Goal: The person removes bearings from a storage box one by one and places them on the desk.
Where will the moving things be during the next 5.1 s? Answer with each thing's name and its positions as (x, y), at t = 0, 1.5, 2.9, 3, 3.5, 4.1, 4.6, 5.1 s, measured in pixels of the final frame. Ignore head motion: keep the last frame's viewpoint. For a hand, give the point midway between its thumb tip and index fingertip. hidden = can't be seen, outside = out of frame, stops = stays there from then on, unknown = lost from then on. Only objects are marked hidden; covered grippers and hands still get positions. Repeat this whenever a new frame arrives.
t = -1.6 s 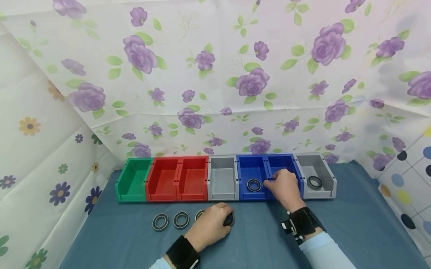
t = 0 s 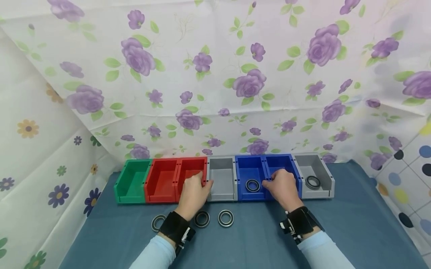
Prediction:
black and steel ring bearing: (252, 185) (252, 185) (252, 185) (252, 185) (248, 183) (248, 182) (248, 177) (250, 190)

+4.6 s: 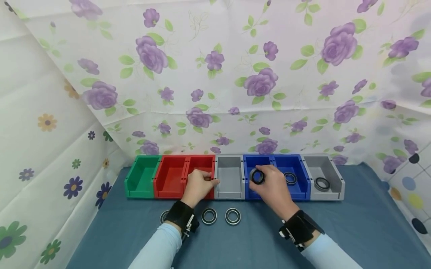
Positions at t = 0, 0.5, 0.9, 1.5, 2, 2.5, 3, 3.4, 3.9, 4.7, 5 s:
black and steel ring bearing: (257, 176) (259, 190) (260, 203) (255, 216) stops
right hand: (249, 174) (251, 188) (252, 202) (247, 213) (246, 214) (246, 214) (255, 188) (271, 169) (278, 172) (279, 175) (280, 177)

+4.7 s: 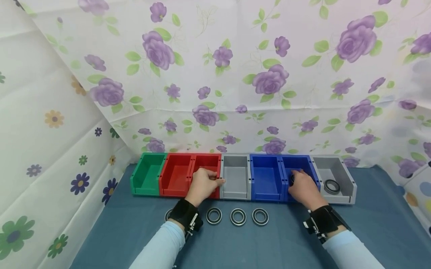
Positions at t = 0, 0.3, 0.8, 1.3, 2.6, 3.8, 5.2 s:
black and steel ring bearing: (294, 179) (294, 180) (292, 180) (292, 180) (293, 181) (296, 177) (287, 217)
right hand: (287, 176) (287, 178) (286, 179) (286, 180) (285, 178) (287, 176) (276, 213)

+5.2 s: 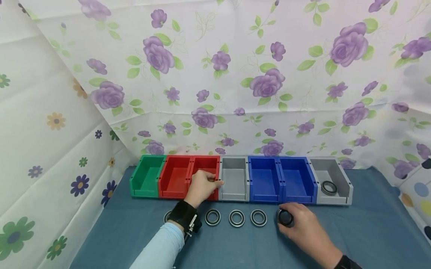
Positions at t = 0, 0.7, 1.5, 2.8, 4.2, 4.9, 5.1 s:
right hand: (274, 214) (272, 215) (272, 214) (321, 173) (318, 183) stops

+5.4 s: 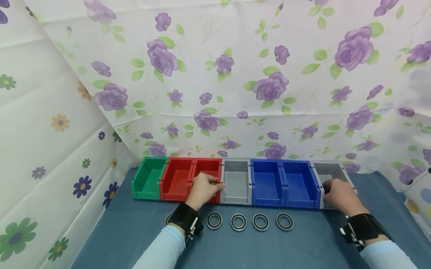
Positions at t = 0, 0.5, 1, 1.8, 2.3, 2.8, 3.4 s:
black and steel ring bearing: (328, 188) (329, 188) (332, 184) (332, 181) (329, 190) (315, 214) (314, 222)
right hand: (320, 190) (319, 187) (322, 182) (321, 178) (317, 188) (304, 211) (302, 218)

